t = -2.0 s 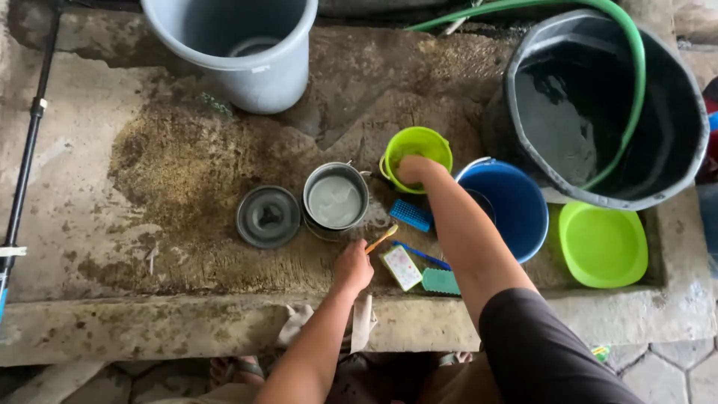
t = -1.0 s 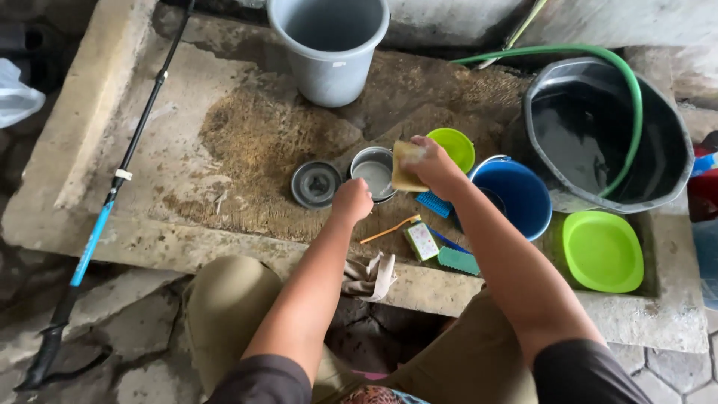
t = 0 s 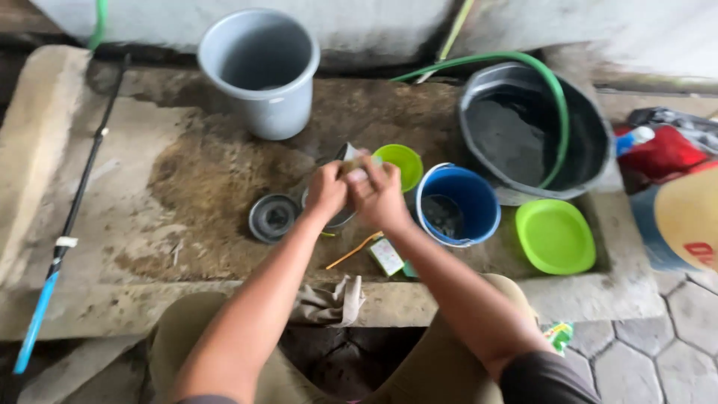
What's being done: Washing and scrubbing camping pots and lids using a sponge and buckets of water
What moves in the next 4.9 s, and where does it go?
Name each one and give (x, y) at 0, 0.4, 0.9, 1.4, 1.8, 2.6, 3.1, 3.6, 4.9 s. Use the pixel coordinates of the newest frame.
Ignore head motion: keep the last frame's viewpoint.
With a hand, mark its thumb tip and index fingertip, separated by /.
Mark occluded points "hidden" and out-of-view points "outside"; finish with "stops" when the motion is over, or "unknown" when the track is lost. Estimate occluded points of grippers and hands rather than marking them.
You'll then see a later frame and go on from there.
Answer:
gray camping pot with black handle: (349, 166) (339, 183) (344, 193) (337, 184) (334, 193) (368, 229) (365, 223) (364, 216) (332, 190)
yellow and green sponge: (352, 167) (346, 176) (336, 188) (326, 202) (343, 184) hidden hidden (367, 173) (366, 186)
left hand: (352, 172)/(352, 172) (324, 191)/(338, 201) (313, 182)/(330, 187) (310, 191)/(330, 198) (319, 172)/(340, 186) (345, 191)/(365, 203) (347, 187)/(369, 203) (341, 188)/(353, 210) (287, 176)/(308, 188)
right hand: (352, 179)/(363, 158) (341, 213)/(337, 193) (348, 193)/(348, 183) (335, 211)/(332, 190) (336, 200)/(345, 168) (351, 179)/(364, 180) (365, 191)/(361, 182) (381, 166)/(374, 159) (360, 194)/(372, 175)

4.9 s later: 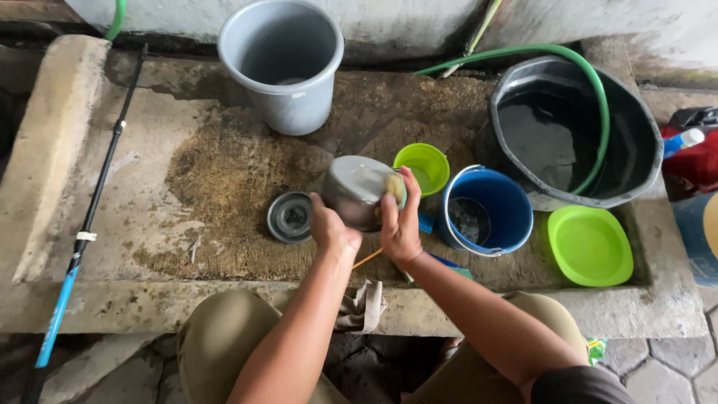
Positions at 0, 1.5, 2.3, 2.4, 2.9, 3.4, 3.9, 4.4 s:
gray camping pot with black handle: (359, 192) (361, 202) (368, 190) (366, 190) (382, 188) (386, 185) (374, 206) (390, 207)
yellow and green sponge: (395, 189) (378, 226) hidden hidden hidden (447, 164) (400, 183) hidden
left hand: (313, 177)/(332, 189) (329, 179)/(356, 187) (344, 181)/(364, 191) (333, 177)/(351, 185) (343, 179)/(364, 193) (333, 178)/(346, 185) (370, 177)/(373, 180) (358, 190)/(380, 187)
right hand: (388, 198)/(401, 177) (367, 245)/(367, 224) (359, 221)/(362, 209) (367, 223)/(364, 195) (355, 235)/(358, 217) (441, 155)/(432, 166) (412, 162)/(396, 181) (375, 218)/(383, 192)

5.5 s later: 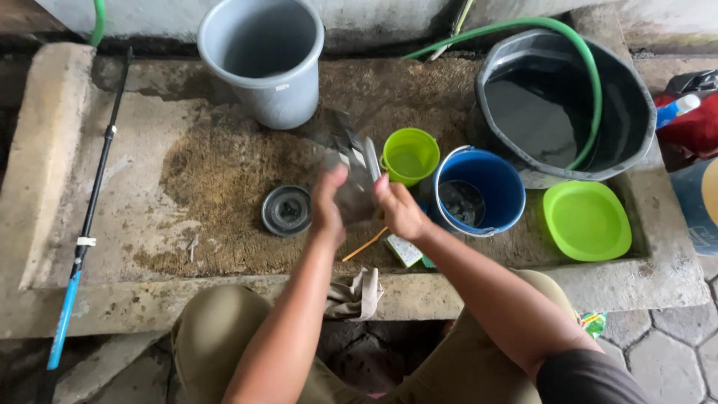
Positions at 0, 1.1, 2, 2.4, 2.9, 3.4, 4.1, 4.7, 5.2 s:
gray camping pot with black handle: (355, 180) (365, 167) (390, 196) (356, 199) (380, 197) (384, 189) (353, 176) (360, 168) (351, 171)
yellow and green sponge: hidden hidden (433, 141) (356, 174) hidden hidden (392, 169) (398, 142) (363, 161)
left hand: (344, 166)/(347, 161) (392, 201)/(324, 140) (353, 171)/(363, 175) (337, 166)/(351, 193) (340, 167)/(350, 198) (355, 167)/(364, 191) (330, 166)/(344, 161) (315, 176)/(331, 169) (308, 162)/(328, 168)
right hand: (378, 179)/(374, 213) (411, 150)/(407, 159) (410, 142)/(413, 142) (360, 181)/(367, 168) (394, 155)/(396, 158) (407, 154)/(411, 163) (380, 178)/(389, 164) (405, 148)/(402, 138) (364, 177)/(375, 148)

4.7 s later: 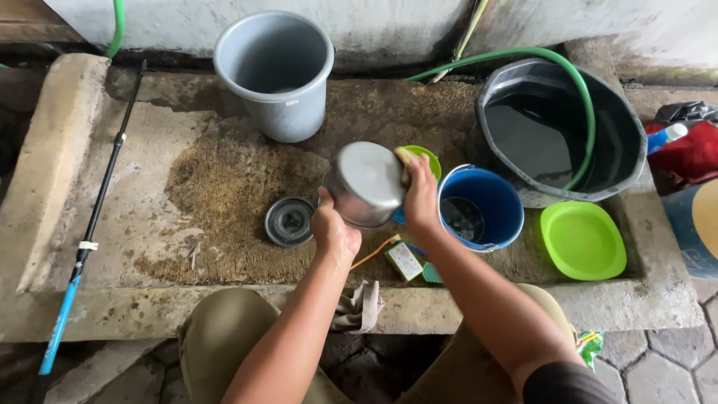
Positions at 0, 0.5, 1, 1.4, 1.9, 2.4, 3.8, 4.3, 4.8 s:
gray camping pot with black handle: (366, 184) (358, 186) (377, 197) (382, 212) (372, 203) (367, 210) (376, 196) (392, 222) (375, 211)
yellow and green sponge: (403, 160) (370, 178) (392, 168) (409, 161) (388, 173) (387, 200) hidden hidden (366, 202)
left hand: (322, 190)/(338, 185) (318, 176)/(335, 183) (340, 162)/(347, 171) (384, 197)/(368, 205) (347, 175)/(355, 198) (349, 170)/(343, 211) (323, 162)/(339, 198) (386, 193)/(373, 209) (355, 177)/(357, 205)
right hand: (410, 167)/(407, 157) (371, 192)/(381, 166) (396, 153)/(393, 164) (410, 157)/(421, 159) (390, 184)/(392, 167) (375, 197)/(379, 192) (414, 164)/(383, 172) (399, 175)/(402, 179) (360, 219)/(366, 193)

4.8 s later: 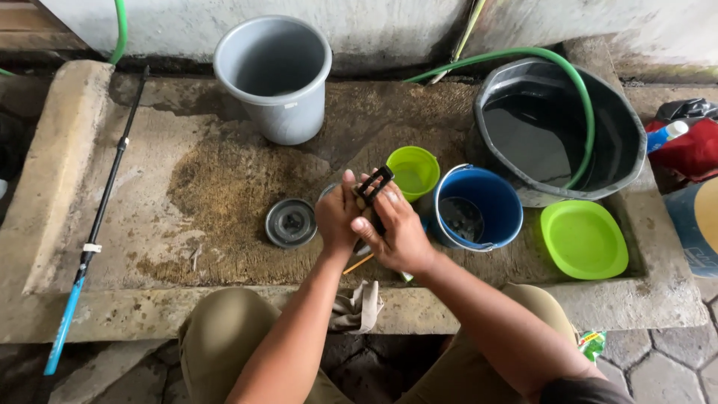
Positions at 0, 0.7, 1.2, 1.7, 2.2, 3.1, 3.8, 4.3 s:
gray camping pot with black handle: (371, 208) (377, 216) (368, 206) (293, 179) (262, 210) stops
shallow gray pan with green handle: hidden hidden hidden (346, 206) (346, 206) (357, 193) (362, 188) (371, 213)
yellow and green sponge: (361, 199) hidden hidden (399, 186) (411, 172) (382, 160) (361, 203) (385, 188)
left hand: (351, 174)/(355, 203) (343, 175)/(353, 204) (345, 171)/(344, 197) (313, 176)/(302, 182) (283, 231)/(279, 226) (353, 206)/(353, 208) (321, 180)/(335, 187) (349, 183)/(362, 195)
right hand: (356, 215)/(361, 190) (399, 170)/(403, 175) (390, 168)/(382, 174) (399, 165)/(402, 172) (407, 160)/(417, 162) (381, 148)/(378, 149) (354, 214)/(353, 189) (368, 193)/(367, 178)

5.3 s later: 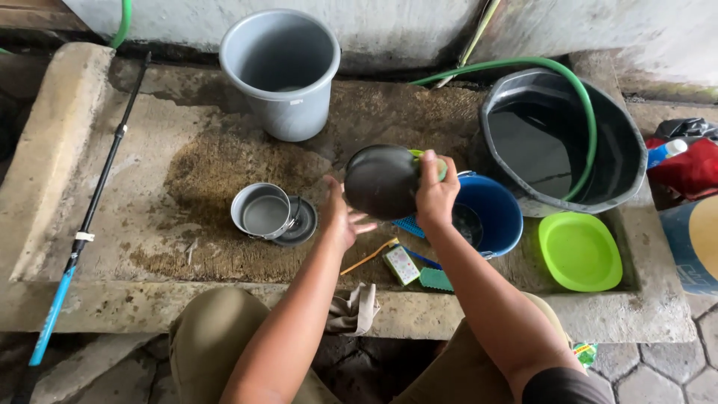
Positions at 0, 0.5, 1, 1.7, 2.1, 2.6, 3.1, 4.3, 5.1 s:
shallow gray pan with green handle: (383, 182) (379, 181) (389, 195) (376, 193) (389, 225) (378, 189) (374, 188) (374, 202) (372, 198)
yellow and green sponge: (439, 168) (375, 188) (376, 202) (370, 225) (372, 221) (374, 217) (367, 221) (393, 167) (420, 156)
left hand: (325, 172)/(348, 184) (356, 163)/(345, 153) (357, 177)/(358, 163) (347, 171)/(346, 163) (371, 180)/(374, 178) (358, 176)/(354, 161) (341, 171)/(343, 164) (352, 171)/(360, 196) (333, 165)/(343, 185)
right hand: (425, 157)/(423, 164) (366, 202)/(375, 168) (364, 205)/(361, 181) (372, 229)/(366, 213) (378, 190)/(374, 183) (361, 223)/(364, 221) (358, 229)/(353, 218) (382, 182)/(398, 155) (408, 165)/(422, 155)

